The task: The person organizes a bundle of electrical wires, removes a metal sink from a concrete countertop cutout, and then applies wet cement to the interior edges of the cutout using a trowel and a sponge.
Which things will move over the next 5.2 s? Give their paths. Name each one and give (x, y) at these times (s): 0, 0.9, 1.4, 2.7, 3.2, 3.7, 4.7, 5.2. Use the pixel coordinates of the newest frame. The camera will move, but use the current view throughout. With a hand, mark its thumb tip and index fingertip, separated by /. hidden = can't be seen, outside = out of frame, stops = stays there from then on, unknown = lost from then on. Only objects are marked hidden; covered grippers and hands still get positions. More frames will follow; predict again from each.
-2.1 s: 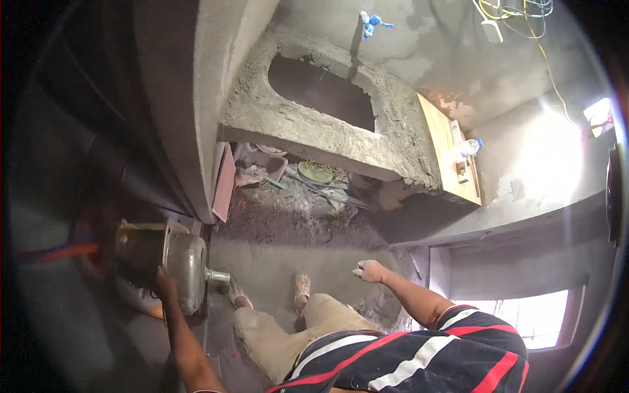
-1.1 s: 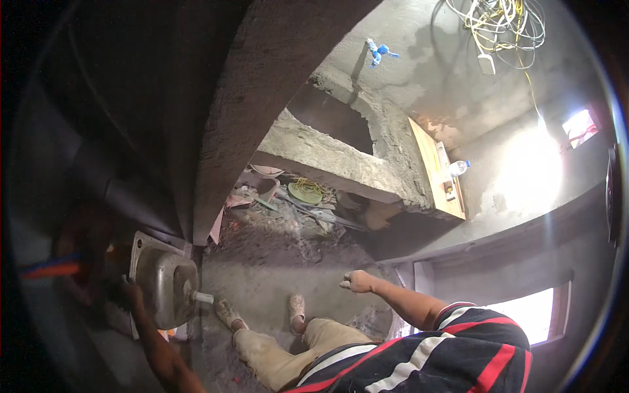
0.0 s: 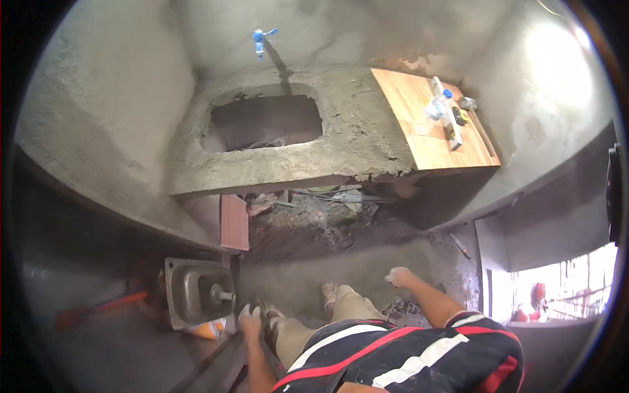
left hand: (258, 308)/(247, 304) (232, 87)/(224, 79) (277, 101)/(277, 98) (327, 147)/(329, 136) (331, 186)/(329, 161) (305, 174)/(297, 153) (295, 258)/(300, 255) (380, 318)/(378, 312)
right hand: (389, 281)/(391, 280) (400, 286)/(401, 289) (389, 277)/(390, 283) (383, 264)/(383, 272) (387, 278)/(388, 283) (394, 335)/(395, 340) (280, 389)/(279, 390) outside

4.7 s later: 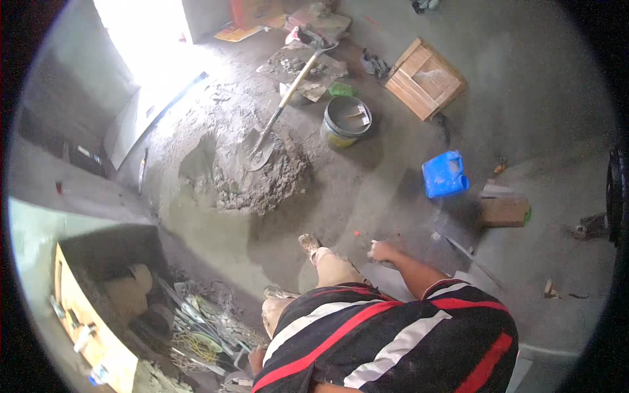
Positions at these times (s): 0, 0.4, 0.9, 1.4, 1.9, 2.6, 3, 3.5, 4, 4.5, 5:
left hand: (267, 348)/(262, 346) (240, 269)/(237, 267) (237, 257)/(235, 258) (248, 212)/(245, 214) (313, 141)/(309, 139) (302, 239)/(303, 248) (322, 248)/(322, 248) (365, 253)/(366, 256) (372, 240)/(371, 243) (375, 248)/(375, 249) (314, 268)/(310, 273)
right hand: (374, 258)/(376, 254) (376, 226)/(378, 227) (384, 257)/(387, 257) (377, 222)/(379, 226) (360, 280)/(359, 286) (409, 198)/(410, 199) (378, 161)/(378, 160) (357, 140)/(354, 140) (354, 138)/(354, 137) (372, 141)/(373, 140) (413, 168)/(414, 169)

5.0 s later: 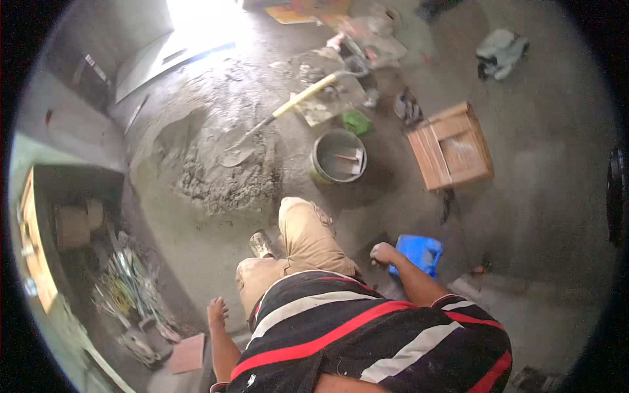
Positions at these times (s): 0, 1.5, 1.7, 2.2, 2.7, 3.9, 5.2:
left hand: (219, 294)/(217, 293) (262, 276)/(258, 278) (302, 288)/(297, 291) (308, 278)/(300, 282) (309, 282)/(307, 285) (257, 309)/(257, 310) unknown
right hand: (374, 262)/(375, 262) (374, 175)/(376, 175) (363, 152)/(365, 149) (364, 153)/(364, 154) (362, 156)/(362, 160) (320, 152)/(329, 148) (72, 325)/(75, 324)

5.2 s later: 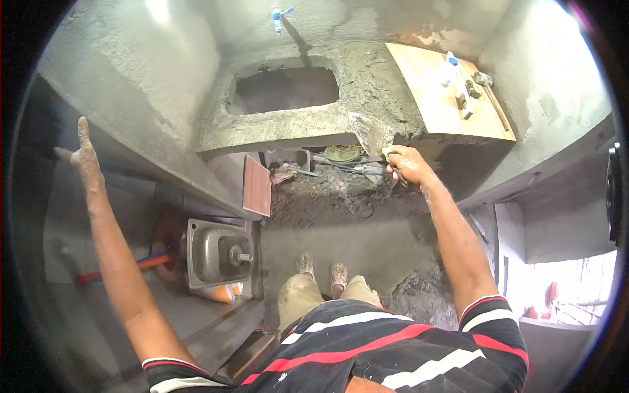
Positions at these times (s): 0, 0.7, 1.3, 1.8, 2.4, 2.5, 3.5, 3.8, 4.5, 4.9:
pointed trowel with yellow and black handle: (374, 138) (317, 129) (244, 141) (262, 90) (331, 47) (326, 47) (304, 54) (278, 54) (234, 63) (223, 105)
left hand: (90, 119)/(62, 146) (102, 106)/(76, 128) (102, 104)/(77, 126) (154, 88)/(136, 85) (215, 101)/(214, 101) (218, 100)/(217, 99) (247, 280)/(246, 279) (238, 276)/(237, 274) (282, 294)/(282, 292) (266, 281)/(268, 280)
right hand: (391, 159)/(387, 159) (325, 143)/(324, 142) (256, 148)/(256, 146) (280, 98)/(277, 100) (334, 56)/(333, 57) (326, 58)/(325, 60) (290, 71)/(293, 74) (274, 66)/(274, 67) (253, 74)/(248, 70) (256, 113)/(242, 111)

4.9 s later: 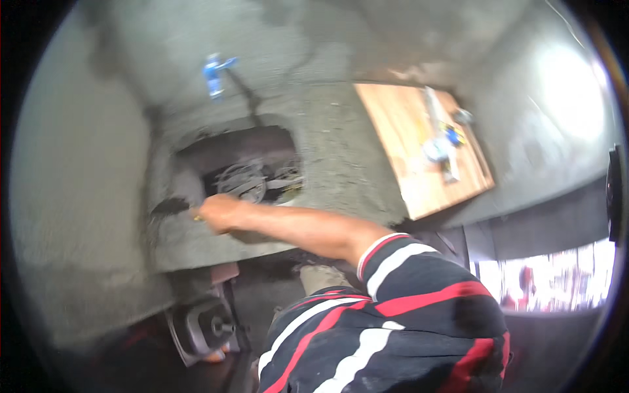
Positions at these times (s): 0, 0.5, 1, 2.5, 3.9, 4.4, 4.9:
pointed trowel with yellow and black handle: (177, 208) (183, 235) (287, 130) (182, 191) (307, 241) (314, 242) (273, 255)
left hand: (260, 358)/(261, 356) (246, 357)/(247, 355) (264, 371)/(264, 370) (279, 368)/(280, 367) (243, 355)/(244, 353) stops
right hand: (219, 217)/(202, 210) (226, 244)/(204, 235) (284, 167)/(289, 144) (210, 203)/(200, 186) (328, 281)/(326, 252) (330, 283)/(332, 255) (288, 291)/(288, 265)

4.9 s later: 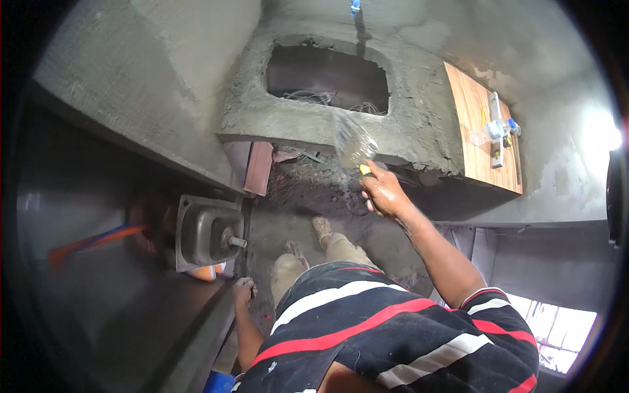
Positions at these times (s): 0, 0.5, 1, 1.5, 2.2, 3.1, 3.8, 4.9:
pointed trowel with yellow and black handle: (355, 146) (272, 102) (276, 101) (259, 107) (272, 57) (264, 133) (419, 151) (392, 65)
left hand: (252, 283)/(254, 280) (254, 298)/(256, 298) (258, 304)/(257, 306) (253, 301)/(254, 302) (292, 304)/(295, 304) (259, 309)/(262, 312) (247, 259)/(245, 261) (227, 232)/(231, 235)
right hand: (362, 182)/(361, 164) (291, 126)/(283, 107) (310, 121)/(298, 108) (302, 124)/(285, 106) (294, 82)/(285, 67) (297, 172)/(286, 151) (429, 194)/(429, 171) (386, 81)/(389, 79)

